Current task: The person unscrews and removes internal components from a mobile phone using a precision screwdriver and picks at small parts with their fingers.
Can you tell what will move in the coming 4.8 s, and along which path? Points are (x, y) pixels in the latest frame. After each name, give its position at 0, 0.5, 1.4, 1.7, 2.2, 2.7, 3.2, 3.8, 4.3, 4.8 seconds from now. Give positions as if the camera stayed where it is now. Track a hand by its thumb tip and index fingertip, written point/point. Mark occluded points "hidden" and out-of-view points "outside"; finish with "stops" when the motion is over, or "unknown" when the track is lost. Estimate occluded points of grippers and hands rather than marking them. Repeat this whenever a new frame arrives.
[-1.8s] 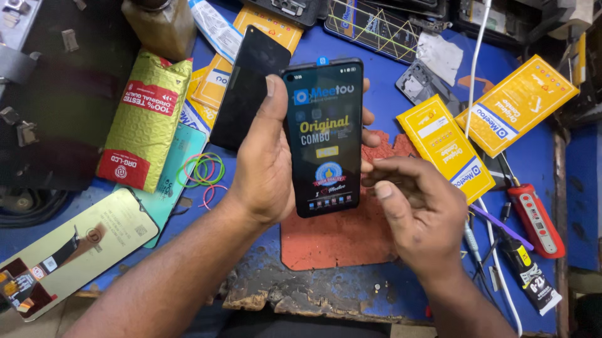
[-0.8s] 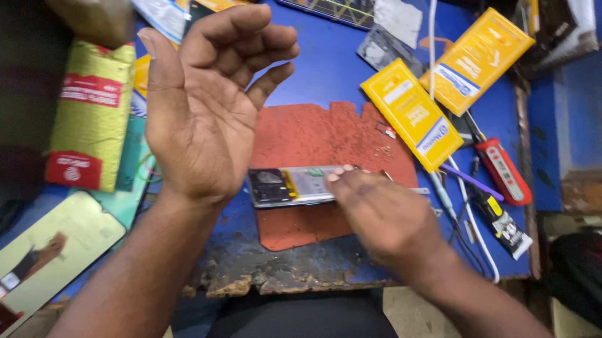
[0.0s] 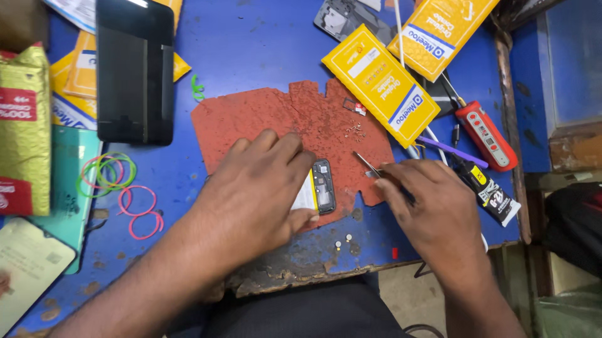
smartphone with open back and exposed battery: (277, 194) (272, 184) (274, 185) (272, 185) (271, 186) (268, 187) stops
light blue precision screwdriver: (415, 154) (415, 154) (450, 133) (425, 133) (416, 133) (399, 147) (373, 140) (371, 142) (346, 144) (339, 145)
left hand: (310, 218)/(308, 169) (309, 219)/(304, 165) (306, 221)/(305, 155) (304, 219)/(305, 153) (304, 222)/(303, 156) (304, 221)/(301, 160) (299, 222)/(291, 165) (303, 223)/(292, 165) (303, 219)/(293, 167) (304, 223)/(295, 172)
right hand: (381, 180)/(388, 167) (391, 192)/(397, 182) (432, 139)/(460, 109) (407, 138)/(452, 121) (398, 140)/(441, 122) (383, 151)/(430, 124) (355, 146)/(393, 124) (353, 151)/(389, 128) (326, 163)/(340, 132) (321, 160)/(334, 136)

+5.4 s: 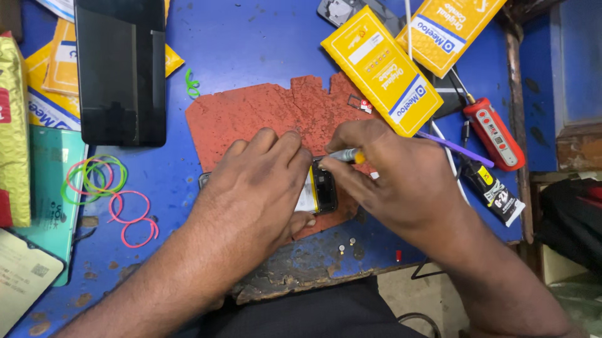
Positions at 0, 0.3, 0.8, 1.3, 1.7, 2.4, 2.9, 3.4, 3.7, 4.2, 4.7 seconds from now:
light blue precision screwdriver: (345, 156) (438, 112) (428, 129) (411, 161) (399, 164) (399, 168) (400, 173) (396, 174) (396, 179) (392, 184) (390, 187)
left hand: (310, 228)/(301, 172) (309, 224)/(311, 160) (312, 223)/(315, 150) (307, 225)/(310, 155) stops
right hand: (326, 168)/(343, 140) (409, 113)/(466, 81) (408, 134)/(456, 114) (392, 164)/(444, 151) (378, 170)/(425, 157) (377, 175)/(421, 163) (382, 179)/(424, 170) (375, 182)/(420, 168) (376, 185)/(420, 176) (373, 188)/(414, 182) (371, 190)/(411, 184)

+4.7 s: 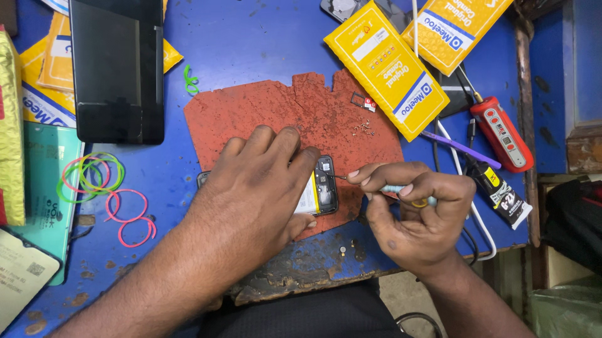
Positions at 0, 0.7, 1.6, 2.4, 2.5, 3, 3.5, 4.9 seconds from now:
light blue precision screwdriver: (390, 189) (382, 171) (383, 171) (370, 166) (363, 184) (366, 172) (368, 173) (450, 127)
right hand: (371, 192)/(412, 186) (365, 178)/(400, 157) (369, 180)/(405, 159) (348, 181)/(371, 154) (348, 189)/(365, 170) (355, 179)/(382, 159) (345, 181)/(363, 156) (426, 131)/(483, 111)

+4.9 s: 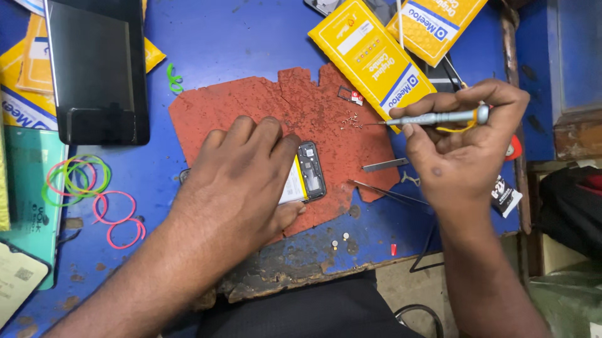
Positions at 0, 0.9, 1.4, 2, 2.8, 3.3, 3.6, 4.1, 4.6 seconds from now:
light blue precision screwdriver: (435, 118) (400, 162) (371, 181) (369, 182) (380, 186) (372, 193) (334, 207) (342, 199) (341, 201)
right hand: (412, 123)/(466, 101) (380, 167)/(431, 146) (357, 191)/(401, 163) (353, 190)/(396, 166) (359, 193)/(407, 172) (348, 200)/(394, 184) (323, 215)/(350, 202) (333, 217)/(349, 198) (330, 213)/(343, 186)

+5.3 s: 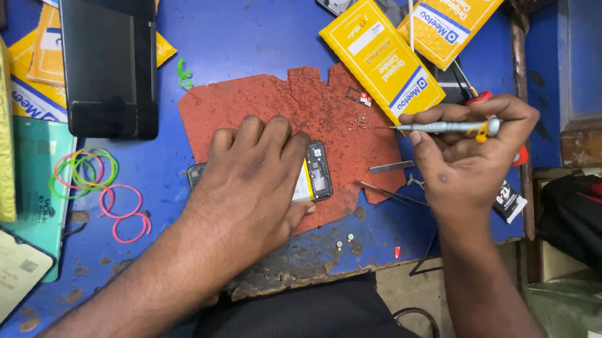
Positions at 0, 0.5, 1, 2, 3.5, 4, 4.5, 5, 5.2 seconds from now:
light blue precision screwdriver: (444, 127) (451, 129) (393, 169) (360, 205) (444, 126) (440, 128) (390, 151) stops
right hand: (420, 126)/(475, 113) (421, 127)/(480, 117) (379, 179)/(417, 143) (350, 222)/(377, 208) (417, 126)/(478, 105) (412, 130)/(470, 112) (376, 158)/(416, 122) (373, 155)/(411, 122) (374, 157)/(413, 125)

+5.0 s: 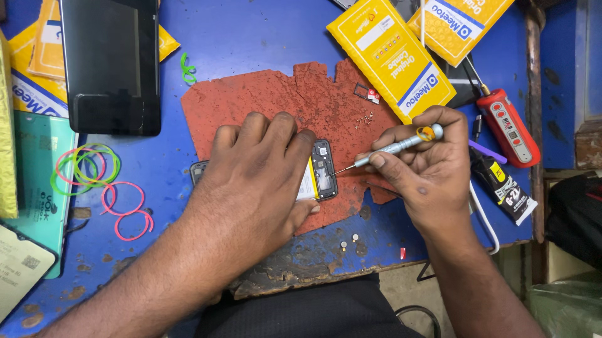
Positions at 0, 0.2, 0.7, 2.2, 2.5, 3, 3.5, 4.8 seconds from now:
smartphone with open back and exposed battery: (267, 178) (267, 179) (267, 180) (276, 186) (277, 185) stops
light blue precision screwdriver: (393, 149) (395, 150) (362, 184) (367, 184) (375, 192) (458, 116) (467, 116) (435, 182)
left hand: (311, 214)/(306, 144) (311, 213)/(306, 143) (308, 212)/(305, 145) (316, 219)/(318, 152) (317, 221)/(316, 153) (317, 221)/(320, 144) (320, 223)/(317, 149) (334, 186)/(330, 172)
right hand: (379, 154)/(419, 120) (380, 155)/(420, 123) (357, 196)/(371, 181) (356, 199)/(370, 174) (355, 199)/(372, 172) (432, 122)/(490, 101) (443, 120)/(504, 103) (395, 185)/(477, 167)

